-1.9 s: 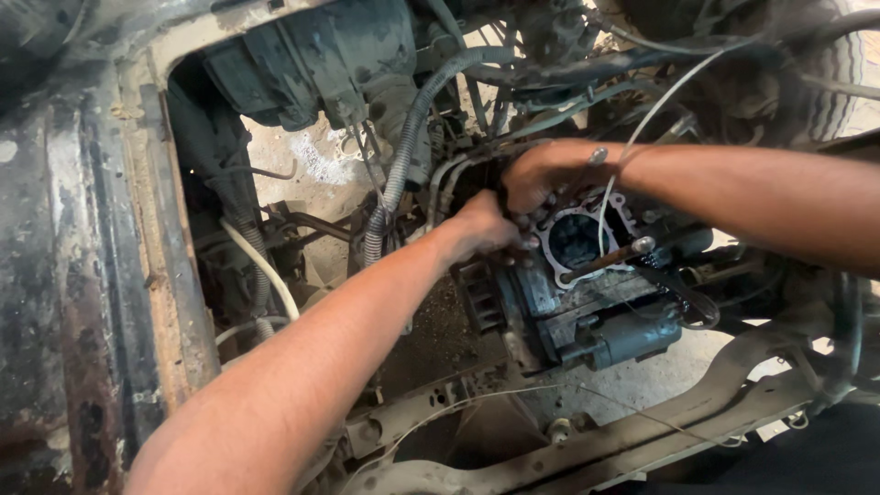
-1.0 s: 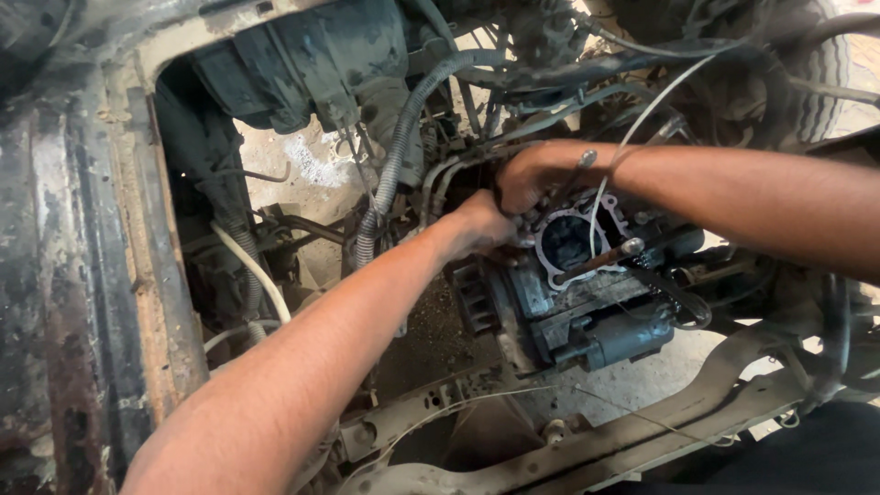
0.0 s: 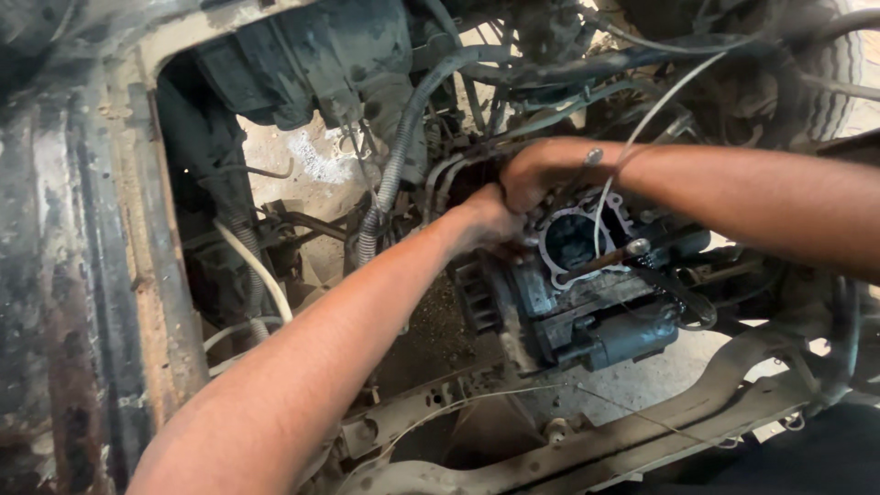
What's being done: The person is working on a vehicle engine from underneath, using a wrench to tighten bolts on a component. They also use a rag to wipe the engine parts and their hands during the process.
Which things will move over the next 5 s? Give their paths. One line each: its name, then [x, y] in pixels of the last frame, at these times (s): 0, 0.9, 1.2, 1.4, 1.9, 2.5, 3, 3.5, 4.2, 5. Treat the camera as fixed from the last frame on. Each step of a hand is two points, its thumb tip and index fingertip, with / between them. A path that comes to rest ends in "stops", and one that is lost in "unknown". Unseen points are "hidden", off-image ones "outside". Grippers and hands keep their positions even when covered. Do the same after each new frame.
dark oily rag: [506, 206] [513, 216] [510, 213] [511, 217] [510, 220] [516, 225] [512, 240] [515, 235] [521, 241] [535, 259]
left hand: [533, 235]/[532, 223] [528, 250]/[522, 238] [537, 255]/[530, 235] [539, 254]/[532, 233] [529, 258]/[538, 230] [530, 266]/[541, 233] [516, 260]/[535, 237] [515, 253]/[516, 231] [522, 258]/[533, 243] [516, 269]/[547, 252]

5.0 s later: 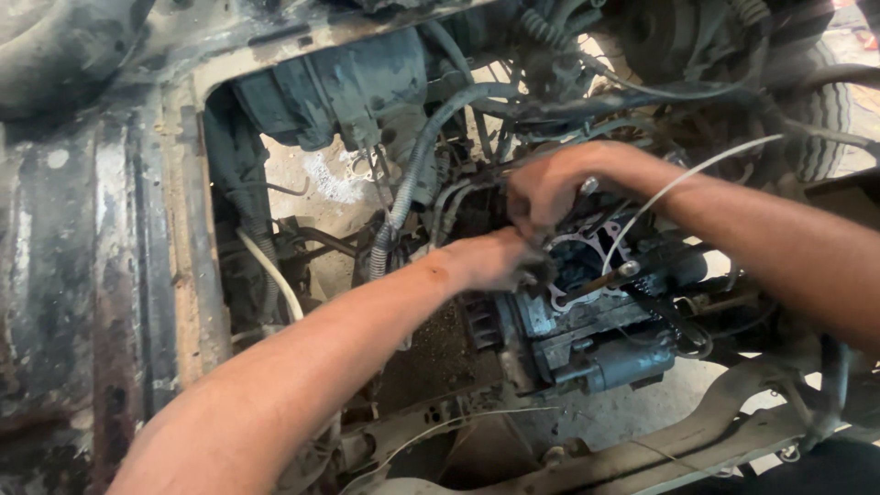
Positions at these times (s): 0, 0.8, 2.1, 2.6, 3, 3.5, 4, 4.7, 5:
dark oily rag: [538, 274] [547, 297] [547, 310] [550, 304] [550, 314] [552, 298] [546, 312] [565, 344] [562, 342]
left hand: [519, 282]/[549, 267] [523, 289]/[539, 286] [526, 312]/[551, 306] [531, 301]/[552, 295] [527, 306]/[545, 306] [530, 290]/[541, 284] [533, 314]/[552, 307] [534, 324]/[553, 323] [548, 331]/[566, 333]
right hand: [535, 234]/[537, 232] [509, 190]/[505, 178] [532, 255]/[536, 245] [532, 240]/[540, 234] [530, 242]/[531, 233] [532, 238]/[539, 231] [531, 240]/[537, 231] [527, 239]/[539, 236] [524, 239]/[538, 229]

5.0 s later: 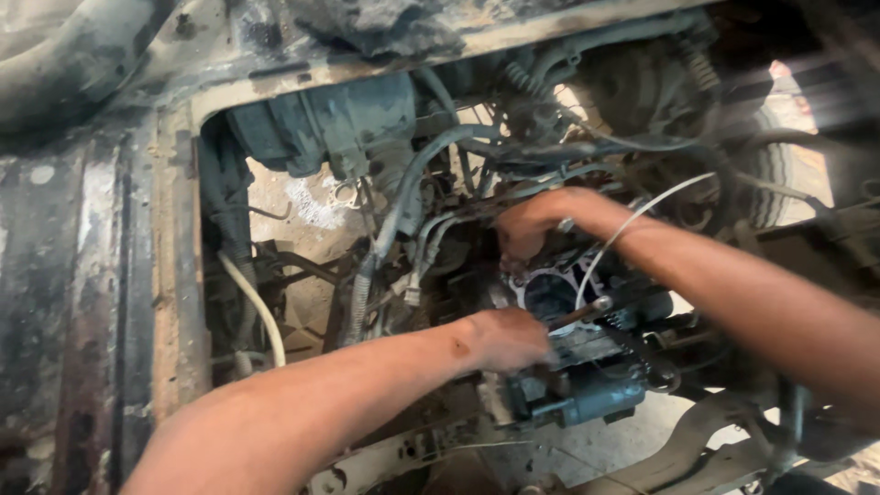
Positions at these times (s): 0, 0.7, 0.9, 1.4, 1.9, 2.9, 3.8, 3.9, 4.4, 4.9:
dark oily rag: [542, 373] [535, 387] [530, 388] [517, 402] [530, 345] [552, 382] [548, 390] [560, 395] [569, 384] [583, 383]
left hand: [529, 361]/[546, 363] [534, 377]/[555, 347] [520, 381]/[531, 370] [507, 358]/[504, 354] [522, 359]/[510, 348] [538, 372]/[546, 369] [530, 383]/[540, 377] [539, 392]/[559, 384] [548, 378]/[568, 377] [558, 376]/[556, 376]
right hand: [507, 271]/[521, 261] [501, 268]/[511, 268] [499, 266]/[505, 263] [502, 264]/[509, 261] [506, 263]/[510, 260] [507, 259]/[511, 256] [528, 192]/[523, 222] [588, 200]/[575, 205] [676, 349]/[649, 348] [620, 395]/[600, 397]

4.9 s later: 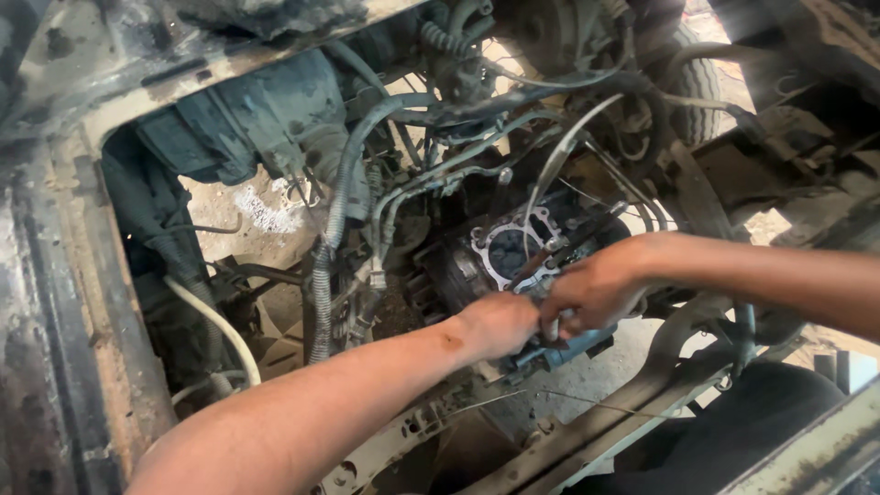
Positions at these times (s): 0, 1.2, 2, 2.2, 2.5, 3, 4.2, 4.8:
dark oily rag: [538, 334] [520, 330] [520, 310] [518, 311] [514, 319] [520, 311] [513, 307] [513, 313]
left hand: [518, 332]/[517, 332] [512, 341]/[517, 330] [527, 331]/[526, 323] [523, 333]/[529, 326] [515, 337]/[510, 327] [522, 335]/[516, 312] [515, 336]/[511, 312] [508, 338]/[496, 313]
right hand: [564, 339]/[550, 344] [542, 344]/[560, 343] [539, 318]/[554, 325] [538, 317]/[552, 325] [529, 329]/[542, 335] [526, 306]/[531, 321] [526, 326]/[529, 329] [516, 328]/[521, 331]

